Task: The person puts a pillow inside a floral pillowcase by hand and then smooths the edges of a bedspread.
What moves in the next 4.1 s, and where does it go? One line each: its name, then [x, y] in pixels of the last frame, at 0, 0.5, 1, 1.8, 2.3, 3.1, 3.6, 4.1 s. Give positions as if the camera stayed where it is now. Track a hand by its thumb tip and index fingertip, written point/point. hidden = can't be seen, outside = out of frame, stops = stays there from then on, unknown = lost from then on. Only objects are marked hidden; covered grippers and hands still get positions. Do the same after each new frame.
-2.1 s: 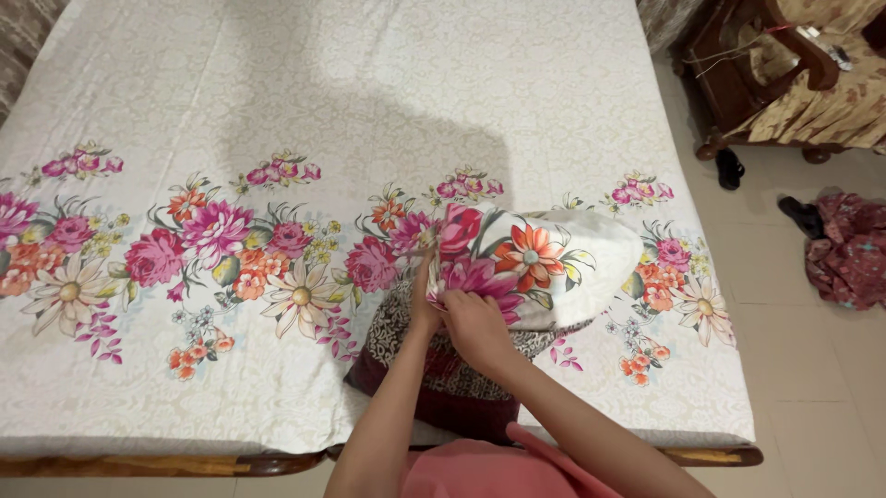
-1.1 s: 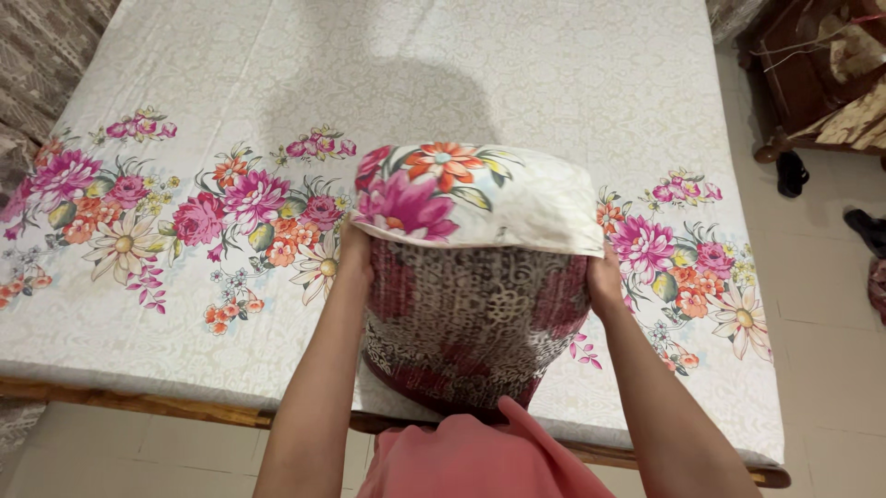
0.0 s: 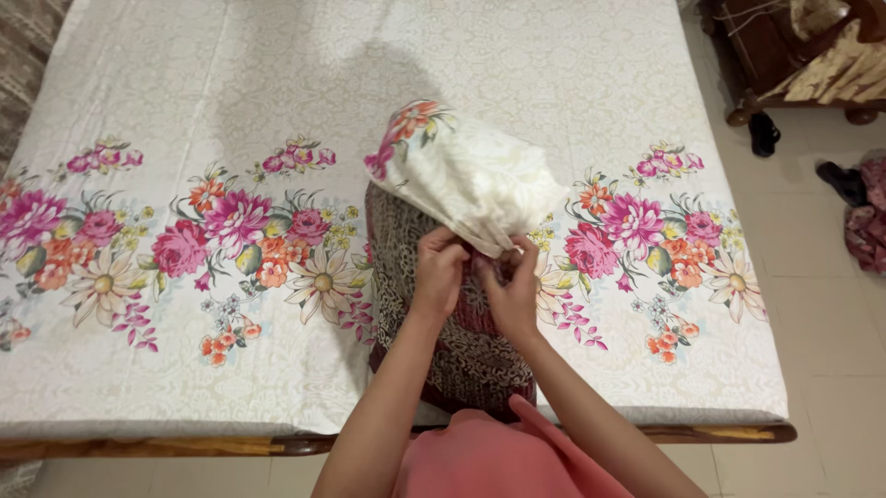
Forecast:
maroon and gray patterned pillow: [454, 307] [448, 289] [524, 322] [562, 343] [563, 328] [563, 286] [519, 287] [519, 270]
white floral pillowcase: [468, 173] [459, 140] [422, 142] [421, 229] [430, 224] [440, 235] [448, 226] [445, 218]
left hand: [466, 250]/[477, 227] [460, 201]/[451, 169] [390, 177]/[399, 164] [416, 284]/[405, 267] [422, 263]/[410, 247] [455, 252]/[448, 235] [405, 301]/[405, 306] [437, 282]/[429, 280]
right hand: [480, 265]/[508, 238] [472, 230]/[485, 216] [426, 211]/[425, 198] [429, 284]/[424, 263] [438, 271]/[436, 261] [490, 293]/[485, 276] [514, 248]/[519, 238] [485, 208]/[487, 185]

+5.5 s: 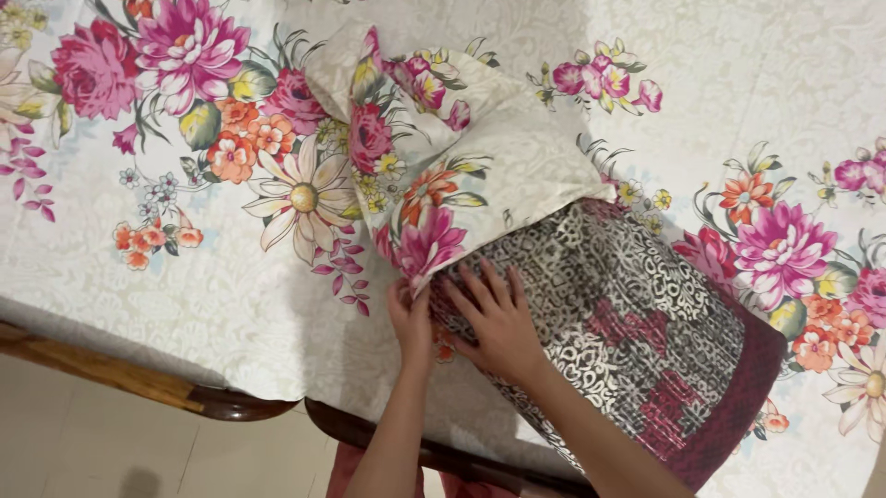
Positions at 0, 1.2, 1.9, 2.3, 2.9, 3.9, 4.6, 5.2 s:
maroon and gray patterned pillow: [609, 315] [656, 341] [651, 373] [639, 430] [679, 403] [668, 328] [674, 342] [568, 405]
white floral pillowcase: [457, 159] [475, 231] [484, 230] [495, 249] [661, 190] [603, 142] [681, 117] [616, 72]
left hand: [424, 283]/[413, 273] [558, 406]/[530, 384] [641, 224]/[615, 194] [624, 290]/[614, 283] [682, 365]/[683, 347] [497, 235]/[498, 217] [657, 255]/[649, 240] [656, 378]/[648, 364]
right hand: [454, 335]/[451, 286] [572, 330]/[578, 291] [648, 295]/[644, 277] [583, 354]/[572, 314] [582, 280]/[580, 252] [531, 340]/[547, 281] [602, 231]/[604, 217] [557, 204]/[554, 189]

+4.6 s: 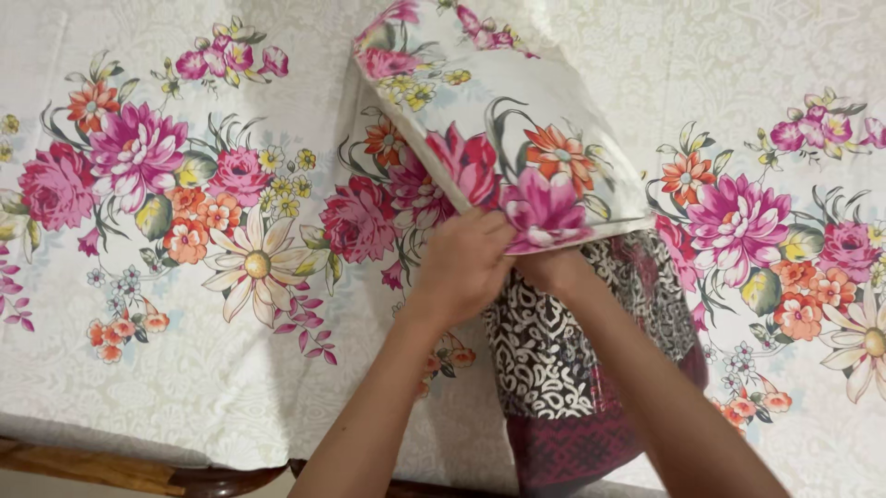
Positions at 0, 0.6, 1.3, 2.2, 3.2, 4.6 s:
maroon and gray patterned pillow: [581, 325] [496, 401] [371, 352] [368, 350] [407, 371] [416, 480]
white floral pillowcase: [498, 138] [393, 123] [326, 186] [288, 173] [367, 191] [308, 292]
left hand: [513, 252]/[505, 240] [490, 353]/[477, 342] [270, 329]/[254, 320] [378, 240]/[370, 226] [410, 327]/[412, 304] [320, 359]/[337, 346]
right hand: [502, 239]/[500, 227] [454, 224]/[451, 211] [445, 291]/[469, 264] [381, 260]/[390, 254] [483, 336]/[486, 332] [485, 378]/[485, 369]

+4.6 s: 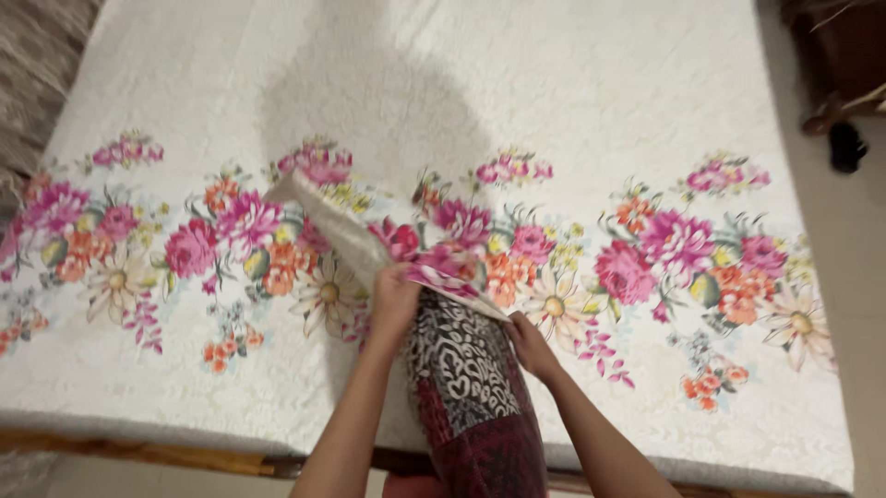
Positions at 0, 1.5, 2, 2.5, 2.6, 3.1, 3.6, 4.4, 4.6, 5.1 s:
maroon and gray patterned pillow: [468, 373] [515, 183] [548, 144] [584, 34] [542, 105] [503, 216] [524, 256] [517, 300] [523, 326] [524, 337]
white floral pillowcase: [401, 256] [479, 341] [509, 327] [512, 316] [500, 316] [487, 343] [503, 359] [495, 384] [494, 406] [499, 418]
left hand: [420, 273]/[427, 270] [326, 179]/[345, 166] [339, 171]/[345, 156] [259, 119]/[258, 76] [285, 98]/[298, 89] [348, 218]/[351, 220] [386, 275]/[384, 267] [377, 319]/[374, 314] [392, 339]/[388, 325] [397, 327]/[396, 306]
right hand: [508, 323]/[507, 322] [720, 215]/[712, 193] [791, 171]/[810, 135] outside outside [699, 221]/[726, 189] [681, 279]/[665, 270] [711, 307]/[687, 298] [721, 317]/[711, 304] [700, 344]/[702, 327]

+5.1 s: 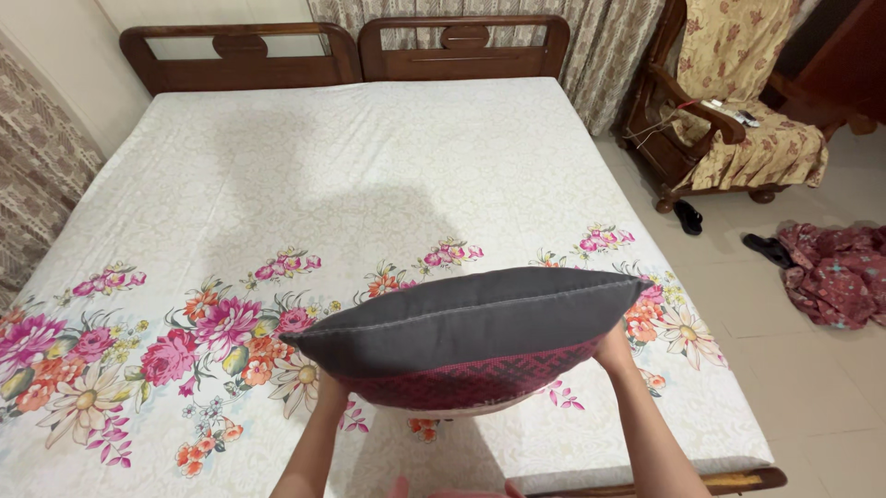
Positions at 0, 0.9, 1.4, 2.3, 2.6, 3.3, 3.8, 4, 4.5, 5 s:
maroon and gray patterned pillow: [464, 343] [476, 272] [460, 213] [461, 194] [458, 237] [494, 268] [437, 255] [426, 281] [378, 301] [373, 293]
white floral pillowcase: [457, 412] [458, 351] [452, 301] [452, 292] [434, 330] [428, 331] [404, 338] [401, 354] [385, 370] [392, 364]
left hand: [366, 361]/[363, 345] [318, 229]/[316, 215] [285, 226]/[291, 219] [274, 169]/[275, 170] [307, 211]/[320, 208] [369, 261]/[365, 268] [307, 283]/[308, 294] [276, 313]/[276, 314] [478, 290]/[464, 225] [470, 287]/[464, 258]
right hand: [575, 317]/[574, 307] [631, 203]/[633, 192] [625, 166]/[622, 154] [652, 140]/[641, 144] [606, 197]/[605, 173] [389, 307]/[380, 308] [423, 281]/[417, 269] [508, 242]/[558, 203] [490, 278]/[497, 247] [498, 229]/[496, 250]

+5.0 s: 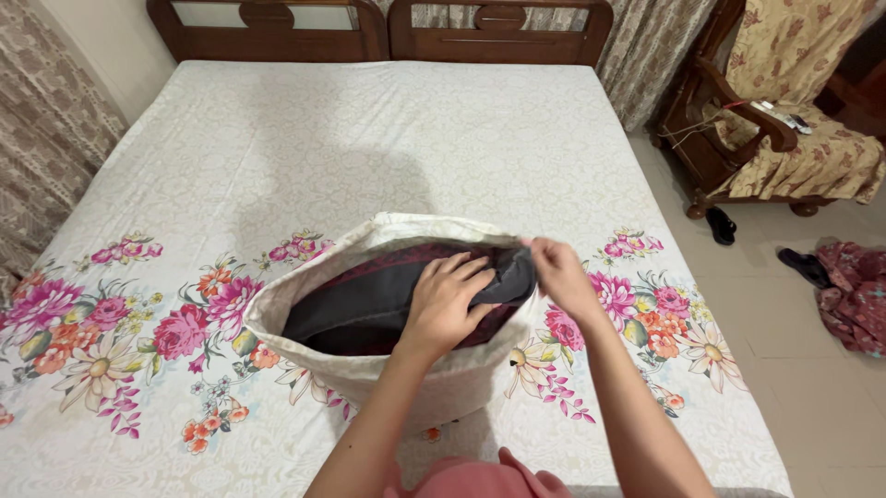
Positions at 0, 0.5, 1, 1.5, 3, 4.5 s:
maroon and gray patterned pillow: [395, 304] [408, 313] [428, 334] [443, 353] [401, 288] [395, 284]
white floral pillowcase: [408, 376] [418, 372] [430, 392] [462, 402] [414, 327] [418, 303]
left hand: [495, 306]/[491, 274] [524, 317]/[509, 297] [524, 286]/[508, 280] [501, 260]/[497, 258] [499, 320]/[494, 308] [478, 263]/[469, 240]
right hand: [529, 244]/[525, 266] [578, 247]/[562, 262] [597, 253]/[581, 271] [619, 268]/[599, 278] [508, 292]/[488, 272] [483, 336]/[481, 318]

